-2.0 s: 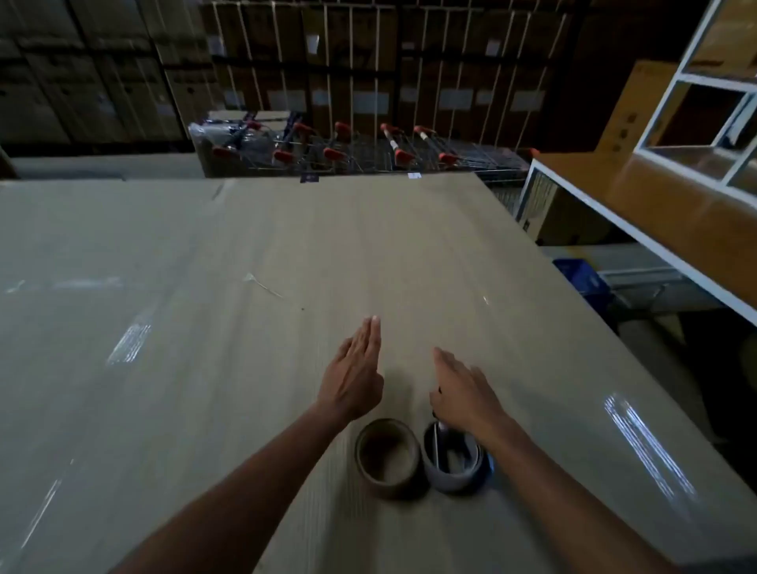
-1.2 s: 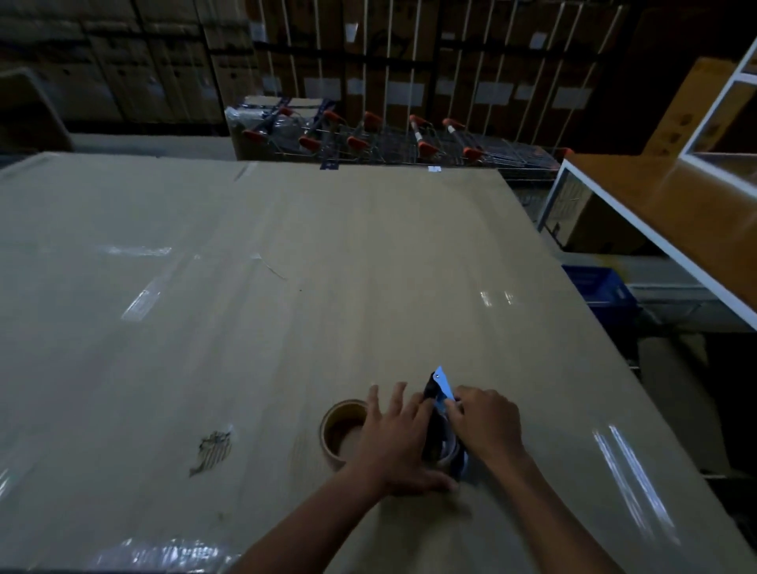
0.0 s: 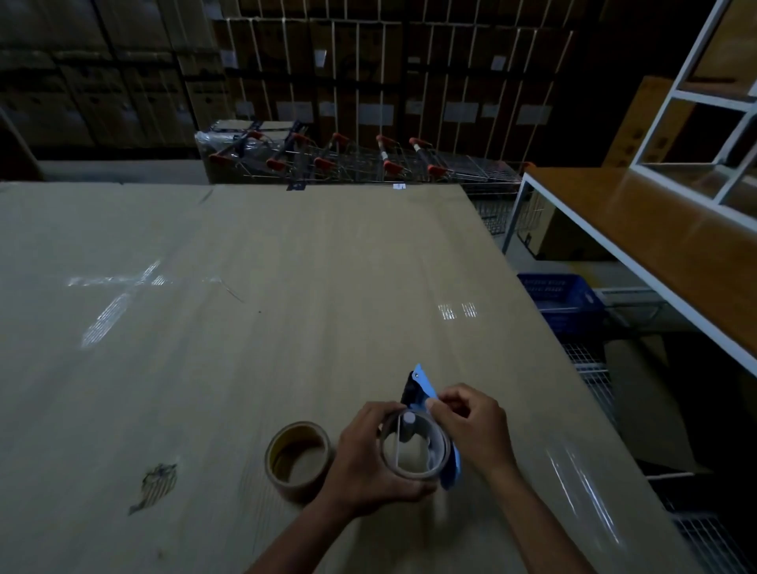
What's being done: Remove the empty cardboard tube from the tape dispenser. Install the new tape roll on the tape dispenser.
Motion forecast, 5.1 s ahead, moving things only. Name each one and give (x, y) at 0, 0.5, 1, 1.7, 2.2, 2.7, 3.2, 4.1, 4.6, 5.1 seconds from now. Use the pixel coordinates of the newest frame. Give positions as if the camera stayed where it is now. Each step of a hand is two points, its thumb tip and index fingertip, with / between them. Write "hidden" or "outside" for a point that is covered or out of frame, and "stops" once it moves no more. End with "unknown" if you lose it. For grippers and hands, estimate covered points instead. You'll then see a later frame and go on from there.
blue tape dispenser: (426, 421) (412, 407) (415, 402) (408, 384) (410, 397) (407, 420) (391, 424) (381, 432) (387, 428) (385, 411)
empty cardboard tube: (414, 445) (396, 431) (397, 422) (382, 390) (314, 314) (272, 375) (283, 381) (250, 381) stops
brown tape roll: (299, 459) (299, 459) (299, 459) (299, 459) (299, 459) (299, 459) (299, 459) (299, 456) (296, 428) (343, 417)
left hand: (432, 482)/(408, 411) (417, 471)/(399, 396) (416, 462)/(400, 387) (406, 428)/(387, 360) (348, 350)/(323, 285) (302, 394)/(284, 351) (302, 408)/(286, 346) (302, 502)/(299, 413) (311, 471)/(300, 388) (352, 464)/(349, 377)
right hand: (429, 402)/(436, 407) (423, 379)/(411, 391) (424, 380)/(413, 388) (415, 362)/(409, 376) (426, 374)/(425, 395) (419, 392)/(408, 407) (403, 391)/(390, 405) (388, 403)/(378, 411) (391, 402)/(386, 402) (390, 389)/(383, 397)

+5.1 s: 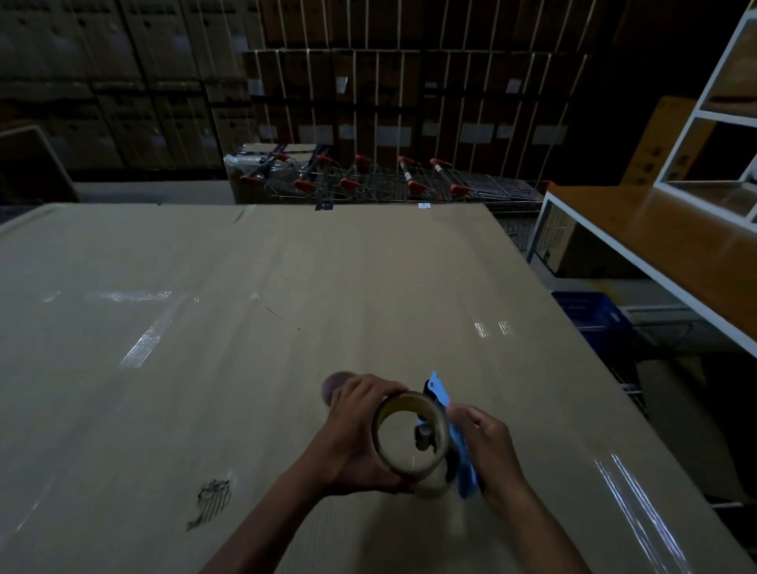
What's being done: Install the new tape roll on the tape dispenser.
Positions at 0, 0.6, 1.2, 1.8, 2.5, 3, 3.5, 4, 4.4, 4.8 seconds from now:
blue tape dispenser: (444, 431) (440, 426) (440, 419) (469, 391) (406, 373) (404, 374) (406, 378) (388, 425) (391, 415) (385, 414)
brown tape roll: (409, 436) (431, 444) (426, 448) (439, 422) (410, 419) (410, 428) (413, 433) (414, 447) (413, 456) (406, 460)
left hand: (423, 484)/(412, 395) (427, 494)/(435, 399) (426, 503)/(428, 397) (444, 468)/(437, 424) (446, 465)/(426, 420) (446, 478)/(426, 431) (455, 481)/(431, 429) (392, 406)/(422, 424) (405, 449)/(432, 427) (396, 425)/(408, 416)
right hand: (446, 408)/(438, 417) (445, 399)/(433, 408) (447, 391)/(435, 400) (490, 382)/(455, 371) (414, 395)/(403, 366) (408, 418)/(401, 398) (427, 399)/(424, 405) (429, 405)/(423, 413) (429, 417)/(424, 425) (420, 428)/(420, 438)

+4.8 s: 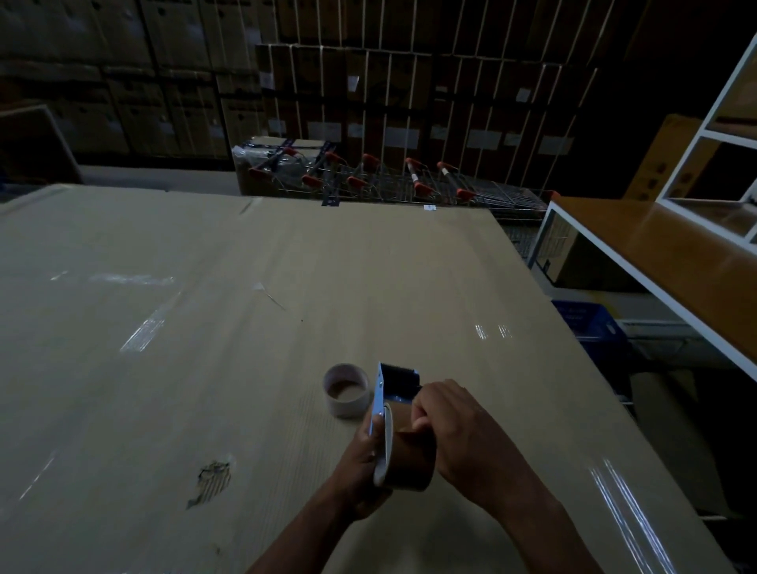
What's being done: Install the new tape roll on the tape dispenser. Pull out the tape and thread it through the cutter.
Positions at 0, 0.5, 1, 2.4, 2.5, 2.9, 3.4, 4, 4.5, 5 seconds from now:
blue tape dispenser: (388, 405) (400, 413) (404, 410) (419, 426) (421, 429) (417, 441) (413, 435) (409, 432) (411, 445) (417, 434)
brown tape roll: (408, 447) (417, 467) (423, 466) (455, 470) (461, 475) (464, 481) (456, 467) (441, 489) (442, 504) (455, 495)
left hand: (399, 415)/(408, 409) (402, 423)/(437, 426) (414, 423)/(428, 415) (435, 412)/(427, 388) (436, 416)/(430, 389) (432, 439)/(430, 410) (432, 440)/(432, 407) (438, 451)/(435, 431) (411, 426)/(451, 440) (422, 416)/(461, 417)
right hand: (423, 418)/(423, 427) (425, 402)/(426, 398) (422, 416)/(420, 414) (456, 369)/(460, 381) (462, 373)/(465, 383) (466, 376)/(471, 386) (455, 367)/(463, 374) (446, 377)/(447, 389) (453, 367)/(460, 379) (467, 354)/(473, 360)

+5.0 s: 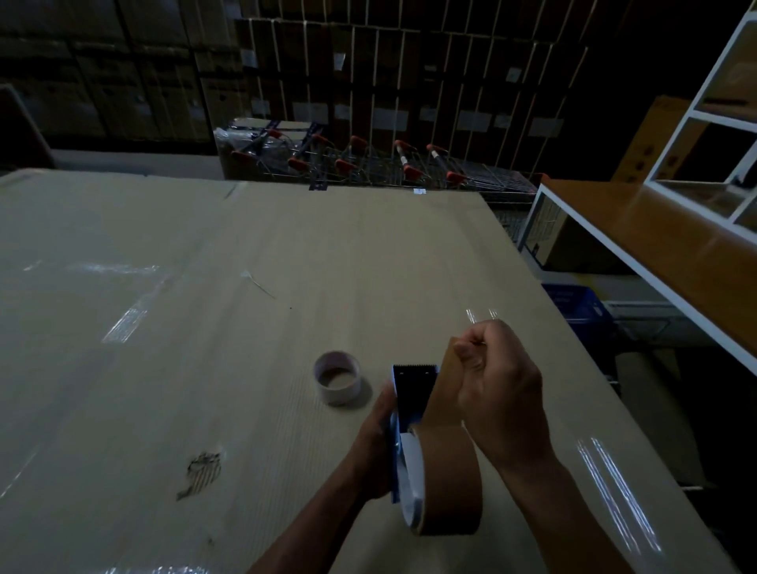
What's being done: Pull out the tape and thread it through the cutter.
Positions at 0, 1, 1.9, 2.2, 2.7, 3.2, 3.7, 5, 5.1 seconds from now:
blue tape dispenser: (408, 420) (403, 423) (414, 456) (418, 451) (433, 451) (423, 440) (422, 438) (408, 437) (406, 437)
brown tape roll: (447, 479) (439, 471) (472, 507) (472, 506) (482, 502) (469, 479) (465, 481) (455, 504) (457, 503)
left hand: (413, 402)/(452, 401) (412, 393)/(433, 390) (432, 445)/(458, 418) (419, 447)/(454, 391) (438, 439)/(443, 410) (446, 402)/(441, 389) (443, 402)/(441, 385) unknown
right hand: (458, 338)/(465, 344) (475, 352)/(479, 357) (488, 343)/(492, 350) (475, 363)/(480, 373) (494, 350)/(497, 355) (485, 355)/(486, 364) (522, 362)/(525, 365) (487, 362)/(490, 366) (486, 358)/(491, 358)

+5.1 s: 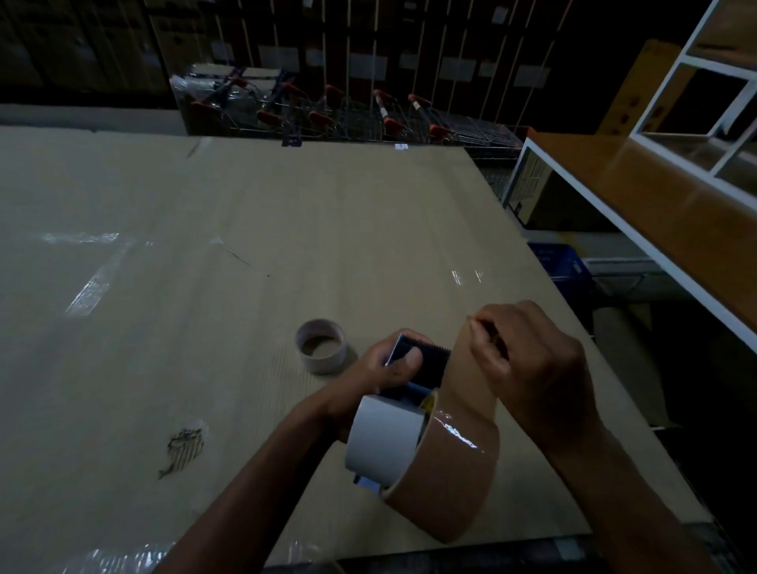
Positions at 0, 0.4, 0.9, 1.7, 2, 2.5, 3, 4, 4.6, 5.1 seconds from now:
blue tape dispenser: (395, 408) (388, 392) (384, 403) (382, 393) (382, 390) (388, 391) (389, 386) (400, 386) (402, 394) (402, 398)
brown tape roll: (448, 471) (478, 426) (439, 458) (433, 421) (435, 406) (443, 415) (442, 399) (461, 394) (466, 403) (461, 413)
left hand: (434, 360)/(444, 352) (408, 368)/(398, 340) (407, 378)/(400, 345) (408, 370)/(406, 326) (407, 365)/(404, 323) (415, 364)/(410, 322) (416, 361)/(413, 321) (432, 362)/(427, 325) (427, 371)/(422, 326) (425, 371)/(420, 328)
right hand: (478, 323)/(483, 322) (502, 318)/(525, 294) (454, 375)/(455, 365) (428, 329)/(436, 318) (428, 325)/(437, 314) (430, 325)/(437, 308) (439, 327)/(440, 302) (439, 300)/(453, 287) (440, 295)/(447, 273) (430, 314)/(433, 292)

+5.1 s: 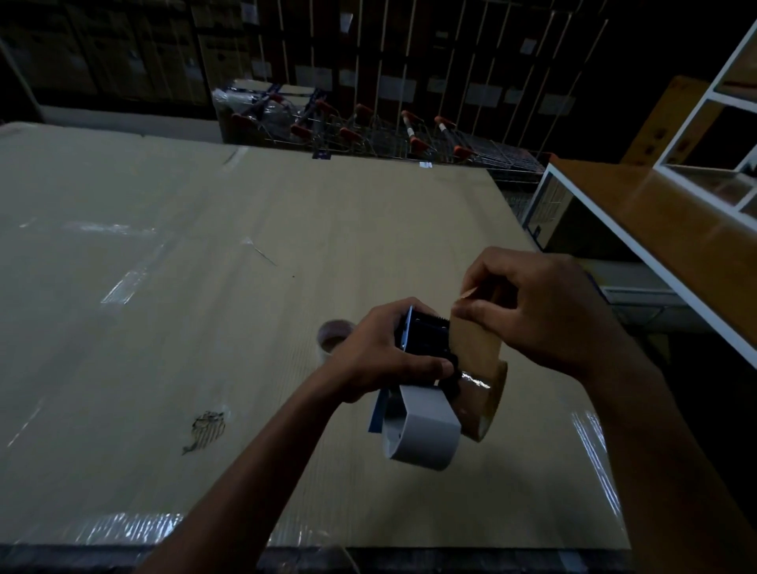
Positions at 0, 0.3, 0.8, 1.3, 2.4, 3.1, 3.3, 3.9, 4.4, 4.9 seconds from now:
blue tape dispenser: (420, 391) (424, 394) (425, 396) (426, 399) (398, 430) (413, 434) (415, 441) (415, 451) stops
brown tape roll: (478, 400) (483, 416) (492, 414) (485, 396) (445, 395) (449, 402) (442, 403) (464, 435) (445, 418) (438, 421)
left hand: (443, 367)/(441, 327) (450, 371)/(443, 330) (457, 375)/(448, 321) (452, 336)/(456, 328) (401, 364)/(407, 370) (398, 369)/(401, 374) (394, 374)/(399, 376) (391, 379)/(396, 384) (372, 377)/(379, 381) (372, 375)/(380, 382)
right hand: (454, 309)/(457, 290) (456, 312)/(456, 295) (453, 317)/(458, 300) (447, 313)/(450, 297) (435, 430)/(457, 407) (423, 410)/(444, 405) (412, 405)/(438, 402) (435, 441)/(449, 424) (445, 440)/(447, 419) (435, 448)/(434, 419)

